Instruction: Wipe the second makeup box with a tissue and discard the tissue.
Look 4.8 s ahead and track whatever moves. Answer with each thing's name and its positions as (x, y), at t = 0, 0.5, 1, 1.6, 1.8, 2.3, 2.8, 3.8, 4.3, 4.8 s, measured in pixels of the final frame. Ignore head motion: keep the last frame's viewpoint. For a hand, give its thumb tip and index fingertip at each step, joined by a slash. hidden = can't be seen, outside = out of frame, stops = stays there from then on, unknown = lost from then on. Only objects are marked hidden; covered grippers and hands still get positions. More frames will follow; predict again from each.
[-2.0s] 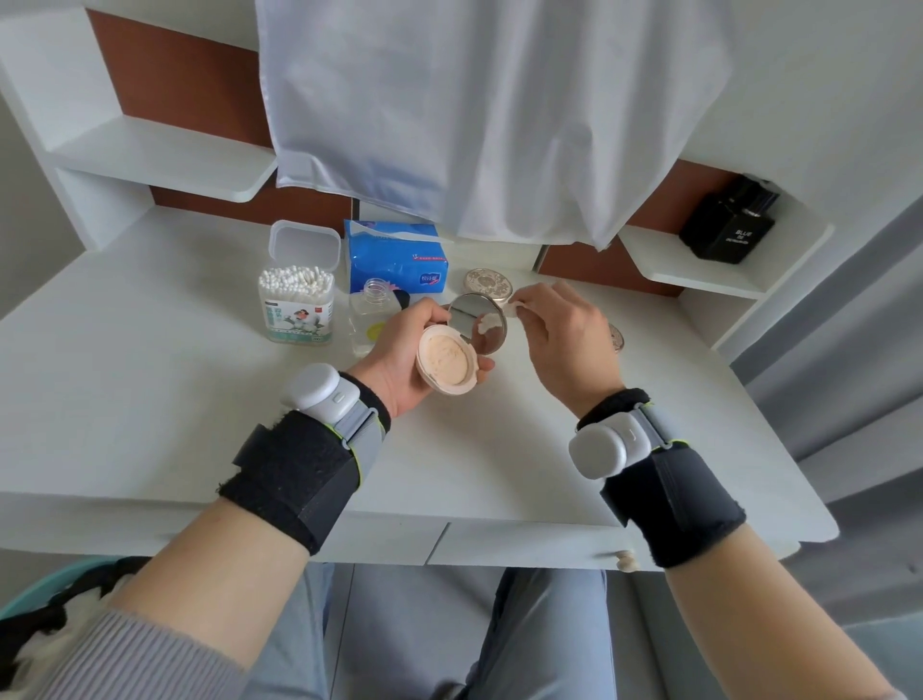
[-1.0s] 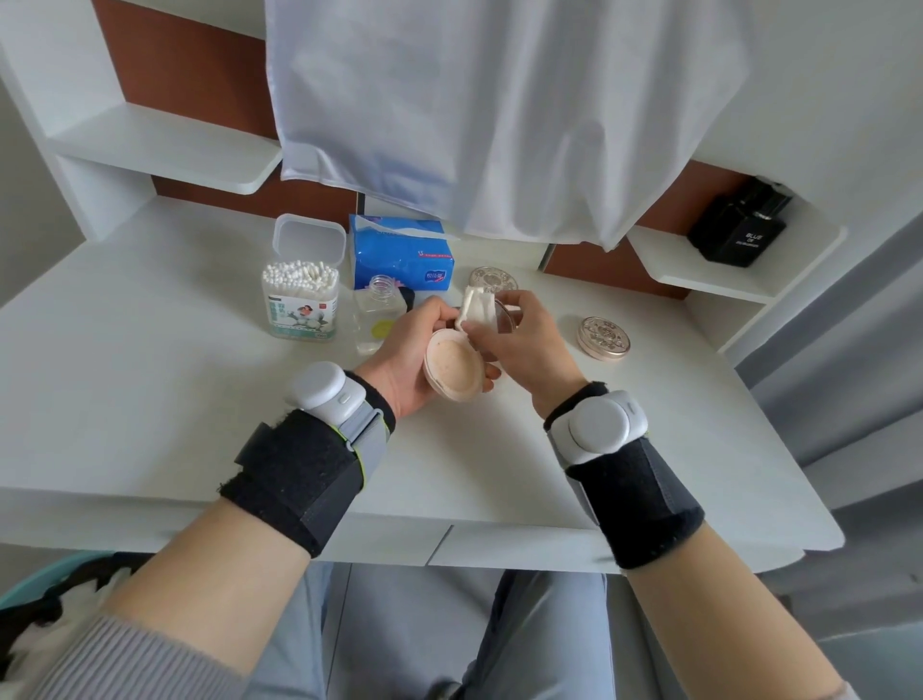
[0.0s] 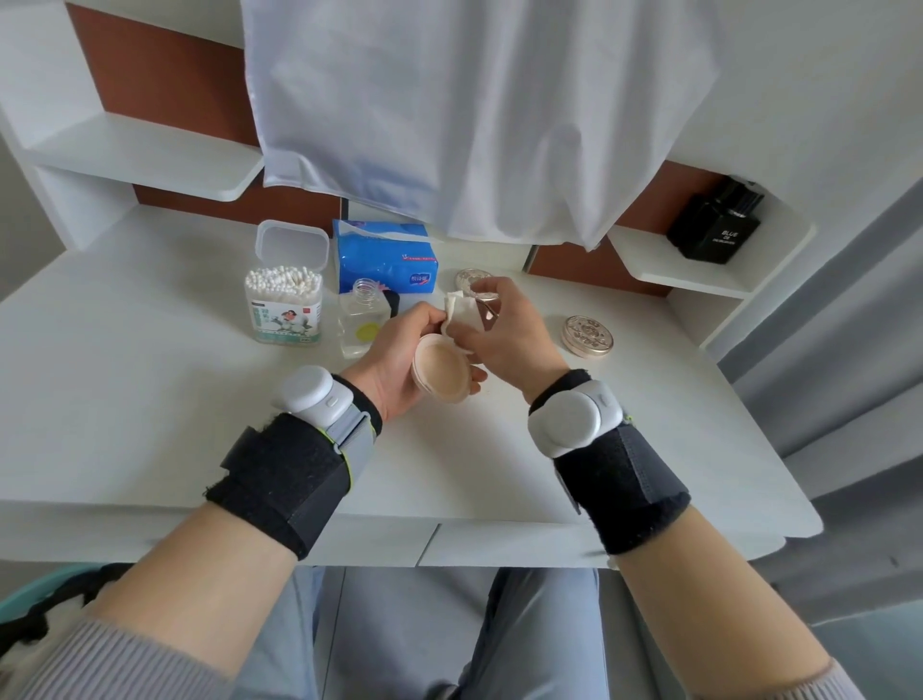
round rose-gold powder compact: (446, 359) (445, 348) (445, 350) (447, 347) (445, 345) (443, 327) (445, 313) (508, 334) (505, 347) (476, 335)
white tissue: (461, 312) (505, 302) (465, 316) (504, 306) (487, 321) (535, 323) (517, 333) (556, 333) (550, 332) (503, 329)
left hand: (453, 312)/(484, 332) (447, 305)/(469, 323) (451, 307)/(478, 325) (450, 298)/(469, 320) (447, 296)/(457, 304) (415, 269)/(458, 284) (414, 263)/(444, 269) (510, 324)/(511, 283) (515, 364)/(531, 328) (477, 329)/(511, 298)
right hand: (446, 327)/(470, 284) (491, 310)/(505, 286) (457, 331)/(482, 276) (491, 313)/(509, 299) (479, 334)/(499, 314) (525, 325)/(522, 334) (499, 328)/(486, 332) (536, 326)/(519, 321) (515, 329)/(509, 338) (492, 337)/(496, 333)

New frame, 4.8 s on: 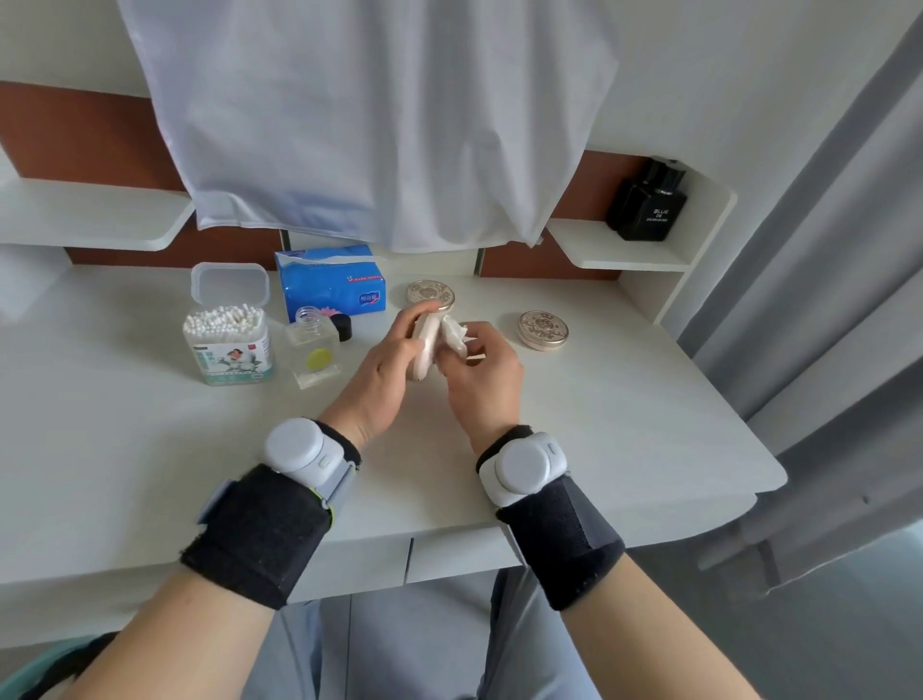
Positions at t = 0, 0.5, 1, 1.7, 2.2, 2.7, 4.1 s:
round rose-gold powder compact: (424, 345) (413, 343) (410, 340) (501, 289) (497, 297) (487, 300) (487, 300)
white tissue: (453, 335) (430, 313) (427, 328) (526, 314) (526, 307) (433, 334) outside
left hand: (423, 340)/(452, 304) (413, 336)/(446, 305) (409, 331)/(438, 299) (516, 292)/(501, 259) (507, 267)/(507, 266) (388, 273)/(460, 298) outside
right hand: (443, 344)/(447, 339) (434, 328)/(429, 312) (427, 339)/(427, 342) (535, 316)/(535, 315) (527, 311)/(529, 306) (438, 339)/(434, 341) outside

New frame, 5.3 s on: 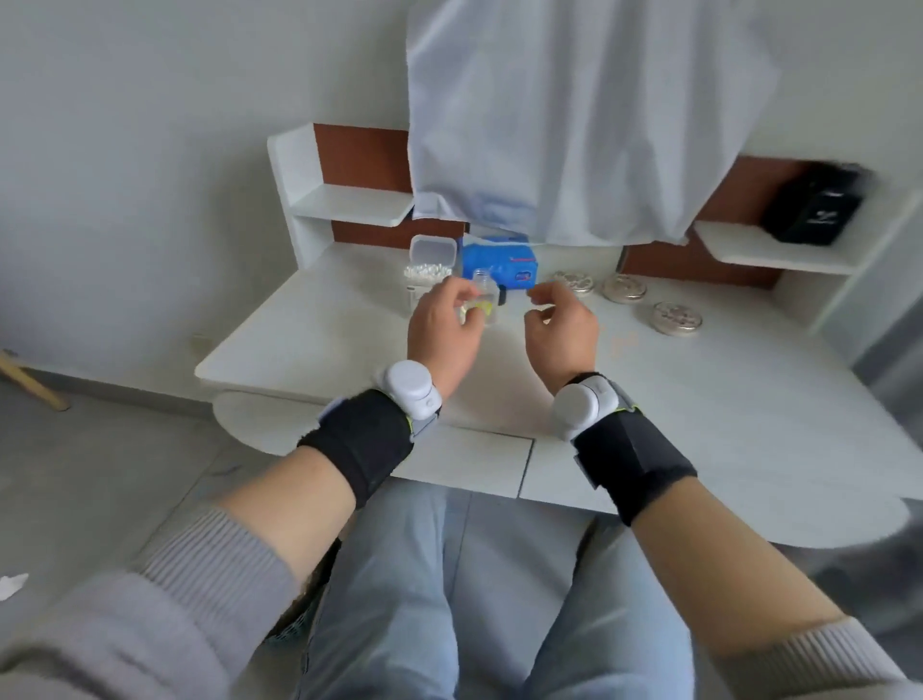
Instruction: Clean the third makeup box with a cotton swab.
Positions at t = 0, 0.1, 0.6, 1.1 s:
round rose-gold powder compact: (675, 318) (675, 318) (673, 319) (656, 318)
left hand: (471, 309)/(475, 296) (527, 315)/(533, 305) (584, 311)/(591, 304) (567, 302)/(573, 298)
right hand: (537, 317)/(528, 295) (600, 320)/(594, 298) (664, 318)/(683, 304) (640, 316)/(655, 309)

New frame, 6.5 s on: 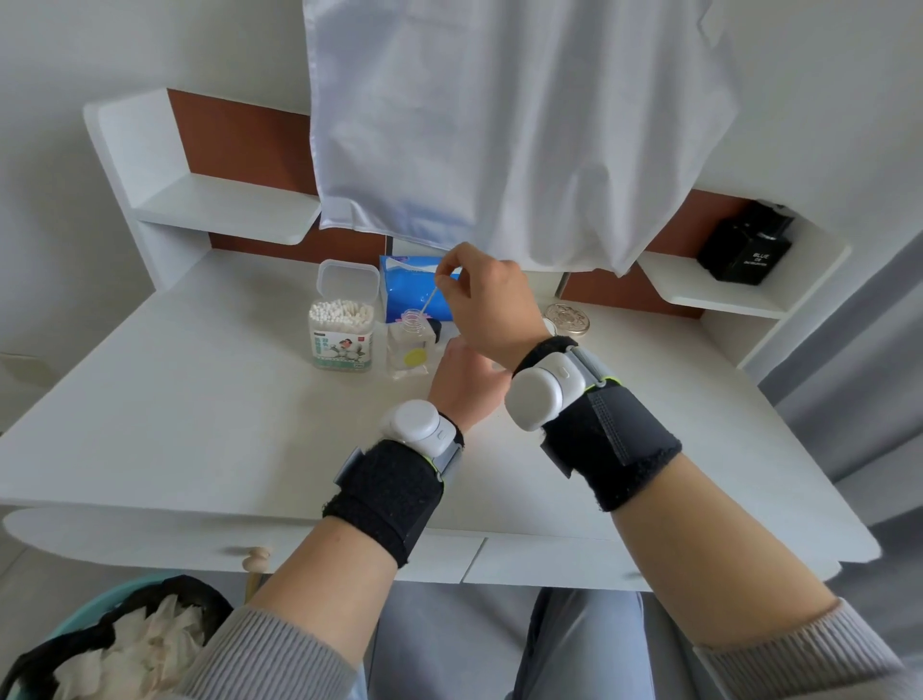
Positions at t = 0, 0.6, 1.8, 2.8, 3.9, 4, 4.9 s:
round rose-gold powder compact: hidden (517, 377) (530, 370) (535, 375) stops
cotton swab: (430, 299) (498, 314) (570, 346) (568, 370) (557, 363) stops
left hand: (509, 349)/(505, 366) (504, 313)/(528, 319) (511, 331)/(507, 323) (538, 299)/(554, 331) stops
right hand: (450, 274)/(441, 274) (532, 323)/(528, 330) (587, 363)/(582, 357) (584, 368)/(576, 366) (579, 365)/(570, 366) stops

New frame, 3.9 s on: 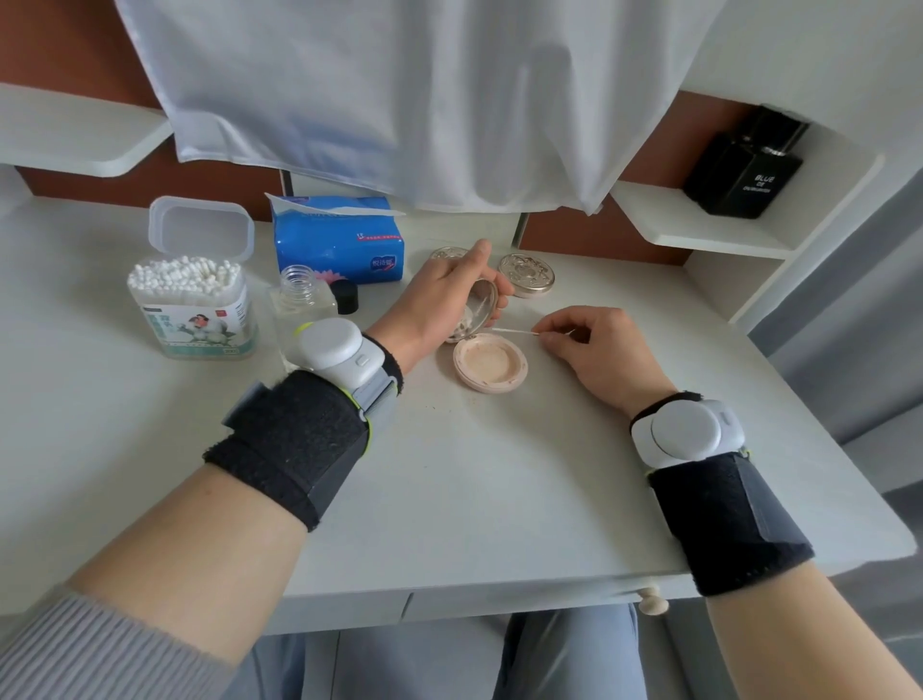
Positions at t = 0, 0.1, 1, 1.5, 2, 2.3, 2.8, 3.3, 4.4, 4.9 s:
cotton swab: (516, 331) (519, 325) (518, 324) (526, 341) (552, 346) (541, 345) (540, 360) (535, 343) (537, 319) (545, 325)
left hand: (486, 239)/(510, 295) (485, 240)/(509, 294) (486, 237)/(511, 293) (480, 238)/(501, 290) (476, 235)/(499, 289) (474, 235)/(493, 287) (469, 232)/(488, 284) (471, 231)/(489, 280) (496, 255)/(482, 276) (495, 255)/(483, 276)
right hand: (544, 331)/(533, 333) (545, 329)/(534, 329) (543, 326)/(533, 328) (553, 336)/(537, 339) (572, 341)/(560, 348) (567, 341)/(553, 346) (565, 354)/(552, 357) (565, 343)/(550, 346) (553, 294)/(539, 311) (564, 287)/(549, 321)

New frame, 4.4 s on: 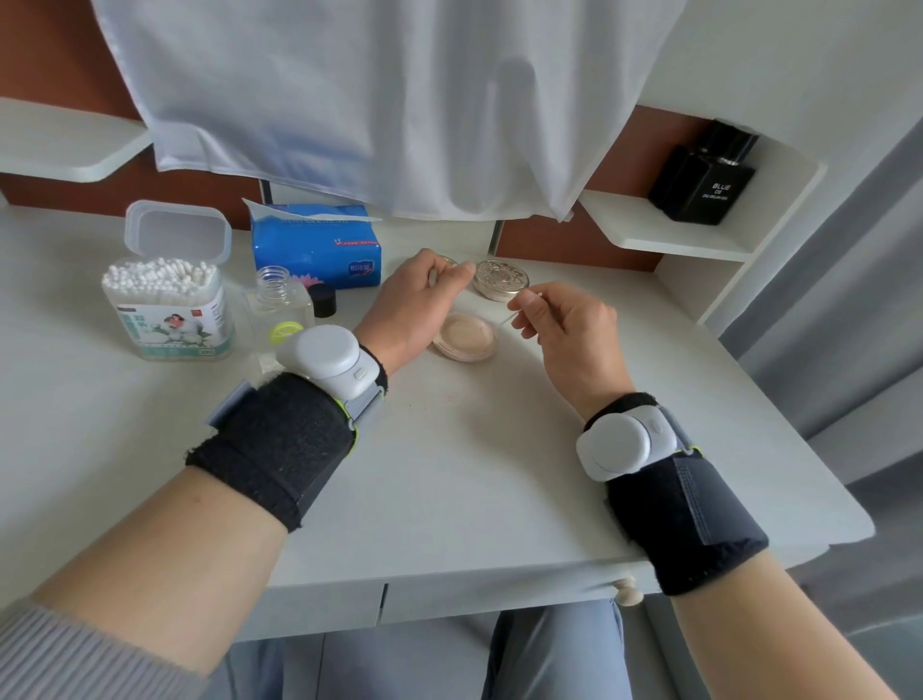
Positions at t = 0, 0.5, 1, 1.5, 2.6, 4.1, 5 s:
cotton swab: (509, 318) (517, 323) (516, 321) (527, 344) (509, 342) (475, 346) (468, 346)
left hand: (469, 256)/(456, 278) (468, 257)/(457, 278) (467, 255)/(456, 277) (467, 285)/(450, 277) (463, 345)/(447, 272) (453, 303)/(451, 271) (452, 303)/(452, 271)
right hand: (524, 293)/(511, 310) (534, 286)/(521, 318) (540, 287)/(522, 314) (542, 341)/(524, 330) (525, 349)/(515, 352) (498, 354)/(490, 357) (492, 351)/(486, 357)

